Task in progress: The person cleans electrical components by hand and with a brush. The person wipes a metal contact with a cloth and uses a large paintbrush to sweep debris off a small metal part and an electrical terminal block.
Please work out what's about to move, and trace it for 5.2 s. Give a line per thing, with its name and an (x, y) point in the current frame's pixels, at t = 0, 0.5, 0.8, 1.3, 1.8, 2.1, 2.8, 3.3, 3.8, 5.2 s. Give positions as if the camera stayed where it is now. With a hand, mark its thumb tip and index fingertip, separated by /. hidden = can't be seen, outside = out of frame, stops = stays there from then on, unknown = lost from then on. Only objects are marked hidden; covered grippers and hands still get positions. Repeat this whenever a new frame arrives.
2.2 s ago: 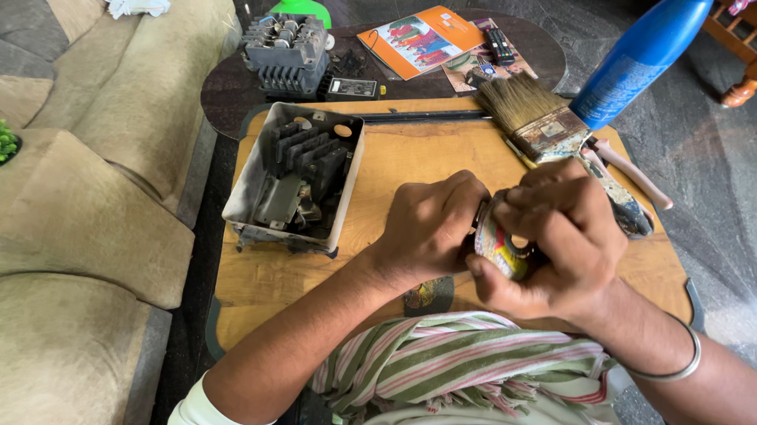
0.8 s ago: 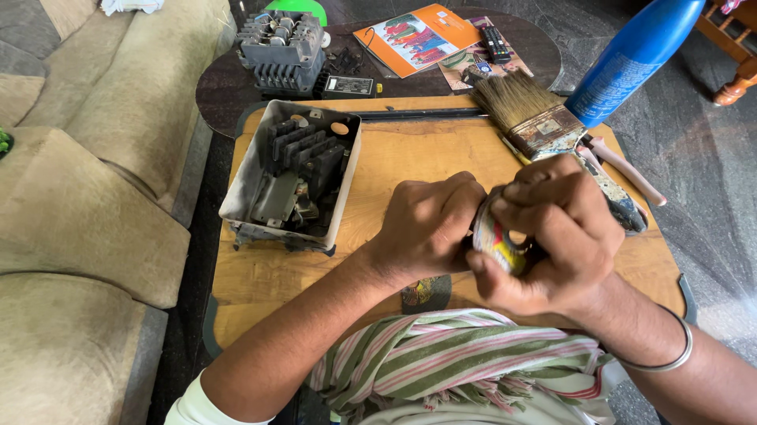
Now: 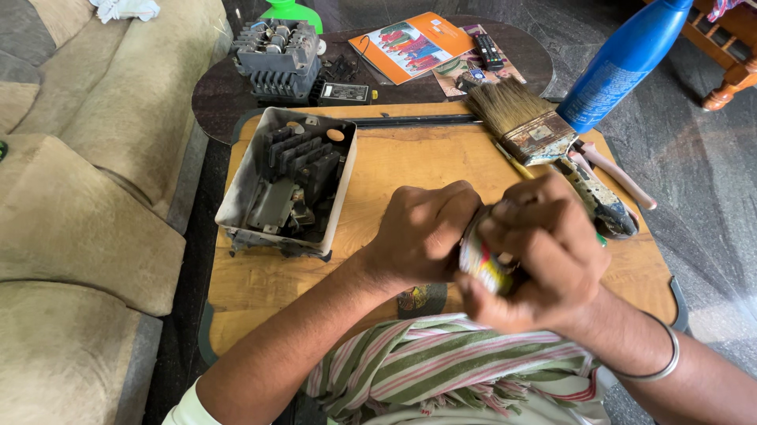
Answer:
small yellow-labelled abrasive disc: (491, 256) (496, 251) (490, 262) (495, 256) (501, 245) (505, 239) (501, 238) (489, 258) (494, 270) (555, 184)
small metal core piece: (467, 234) (468, 232) (472, 225) (470, 227) (468, 226) (467, 229) (466, 230) (469, 223) (472, 215) (482, 208)
left hand: (501, 239)/(468, 216) (502, 243)/(466, 222) (498, 231)/(468, 220) (499, 235)/(465, 219) (508, 252)/(467, 216) (501, 242)/(466, 220) (498, 242)/(468, 220) (500, 239)/(470, 223) (499, 228)/(464, 212) (501, 212)/(502, 200)
right hand: (464, 267)/(490, 229) (471, 267)/(499, 226) (463, 279)/(489, 236) (470, 267)/(494, 228) (472, 261)/(499, 224) (475, 248)/(501, 210) (477, 247)/(501, 214) (475, 260)/(505, 239) (469, 294)/(487, 244) (585, 201)/(562, 164)

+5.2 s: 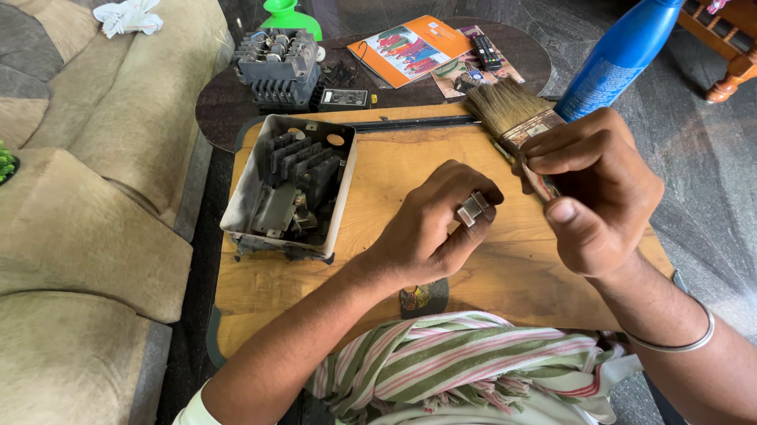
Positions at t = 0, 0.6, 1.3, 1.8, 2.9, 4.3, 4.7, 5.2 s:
small yellow-labelled abrasive disc: (538, 183) (486, 252) (474, 251) (497, 229) (497, 242) (500, 243) (500, 221) (471, 252)
small metal core piece: (472, 209) hidden hidden (469, 227) (458, 210) (459, 222) (461, 222) hidden
left hand: (490, 212)/(491, 200) (495, 250)/(487, 209) (492, 262)/(480, 225) (493, 231)/(479, 216) (477, 182)/(446, 199) (490, 210)/(454, 203) (481, 209)/(452, 206) (486, 207)/(462, 199)
right hand: (566, 198)/(546, 163) (464, 279)/(471, 222) (457, 265)/(469, 231) (492, 250)/(490, 207) (463, 259)/(492, 219) (467, 255)/(495, 214) (469, 234)/(490, 187) (459, 281)/(461, 221)

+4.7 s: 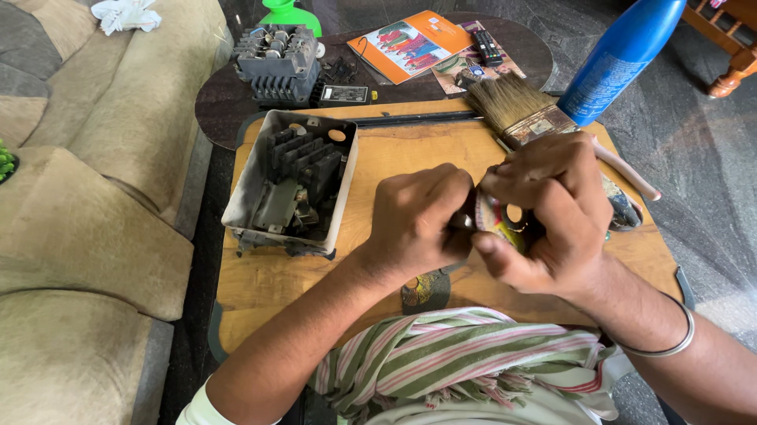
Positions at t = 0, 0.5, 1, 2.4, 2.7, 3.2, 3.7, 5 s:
small yellow-labelled abrasive disc: (505, 217) (475, 249) (472, 230) (486, 239) (485, 228) (502, 238) (501, 281) (501, 261)
small metal core piece: (465, 218) hidden hidden hidden (460, 228) (469, 233) (464, 246) (461, 236)
left hand: (485, 205)/(456, 202) (489, 203)/(465, 195) (482, 208)/(456, 195) (496, 225)/(478, 203) (500, 237)/(473, 209) (487, 270)/(479, 264) (482, 292)/(490, 279) (477, 277)/(492, 266)
right hand: (473, 230)/(495, 183) (463, 278)/(465, 218) (456, 248)/(470, 206) (481, 267)/(476, 209) (471, 243)/(475, 201) (486, 256)/(480, 212) (486, 315)/(482, 259) (481, 289)/(480, 241)

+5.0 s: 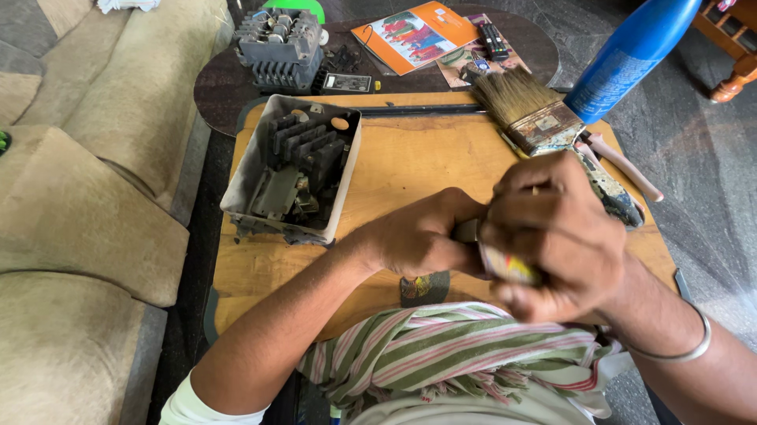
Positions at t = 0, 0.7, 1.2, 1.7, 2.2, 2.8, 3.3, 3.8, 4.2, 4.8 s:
small yellow-labelled abrasive disc: (511, 257) (509, 253) (511, 253) (523, 209) (498, 213) stops
small metal core piece: (468, 231) (466, 238) (470, 242) (473, 248) (462, 230) (451, 209) (424, 160) (424, 173) (427, 185) (415, 176)
large worn paintbrush: (546, 128) (546, 128) (546, 128) (546, 128) (546, 128) (564, 106) (586, 129) (573, 159) (661, 78) (629, 72)
left hand: (484, 274)/(499, 263) (485, 284)/(480, 274) (480, 287)/(474, 280) (487, 286)/(453, 271) (492, 229)/(466, 226) (475, 192)/(448, 200) (440, 148)/(416, 154) (450, 173)/(427, 161) (454, 150)/(428, 162) (456, 156)/(422, 158)
right hand: (491, 284)/(491, 237) (483, 273)/(488, 228) (486, 271)/(487, 223) (515, 212)/(516, 194) (510, 188)/(520, 160) (614, 168)/(637, 155) (637, 211)/(623, 167) (636, 195)/(629, 152) (653, 171)/(652, 130) (659, 141)/(666, 103)

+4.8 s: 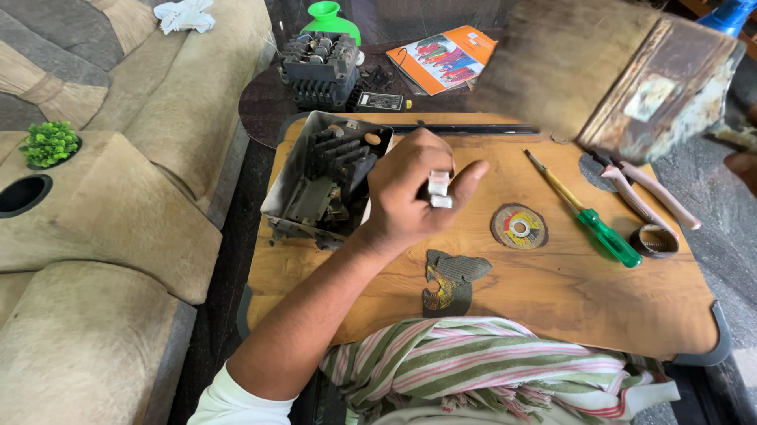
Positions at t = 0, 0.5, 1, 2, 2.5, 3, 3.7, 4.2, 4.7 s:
small metal core piece: (438, 189) (407, 154) (406, 164) (449, 185) (459, 182) (462, 194) (475, 227) (470, 235) (478, 225)
large worn paintbrush: (653, 94) (550, 169) (546, 174) (553, 152) (547, 153) stops
left hand: (478, 171)/(445, 172) (378, 116)/(426, 120) (403, 122)/(437, 119) (435, 138)/(468, 162) (463, 172)/(466, 156) (465, 182)/(469, 174) (475, 219)/(449, 203) (466, 251)/(462, 227) (472, 239)/(478, 211)
right hand: (687, 162)/(694, 124) (643, 213)/(645, 177) (651, 214)/(652, 177) (592, 197)/(605, 173) (501, 247)/(500, 206) (521, 211)/(524, 192) (515, 203)/(511, 196) (490, 229)/(498, 201) (498, 251)/(507, 202)

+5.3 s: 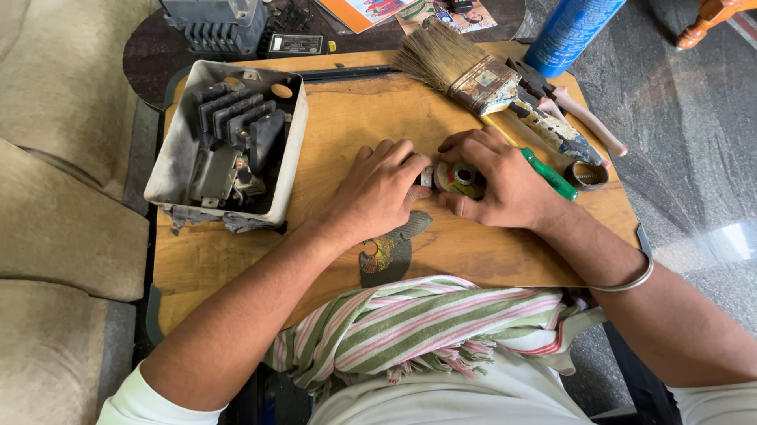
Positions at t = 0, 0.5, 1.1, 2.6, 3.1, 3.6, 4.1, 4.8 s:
small yellow-labelled abrasive disc: (461, 176) (464, 183) (460, 196) (461, 184) (459, 193) (456, 208) (460, 191) (460, 184)
left hand: (422, 194)/(421, 165) (422, 195)/(431, 165) (422, 195)/(428, 176) stops
right hand: (447, 204)/(450, 164) (448, 196)/(460, 163) (450, 218)/(459, 187) (444, 204)/(457, 178) (444, 201)/(457, 179) (445, 219)/(454, 190) (444, 220)/(455, 193) (445, 203)/(463, 183)

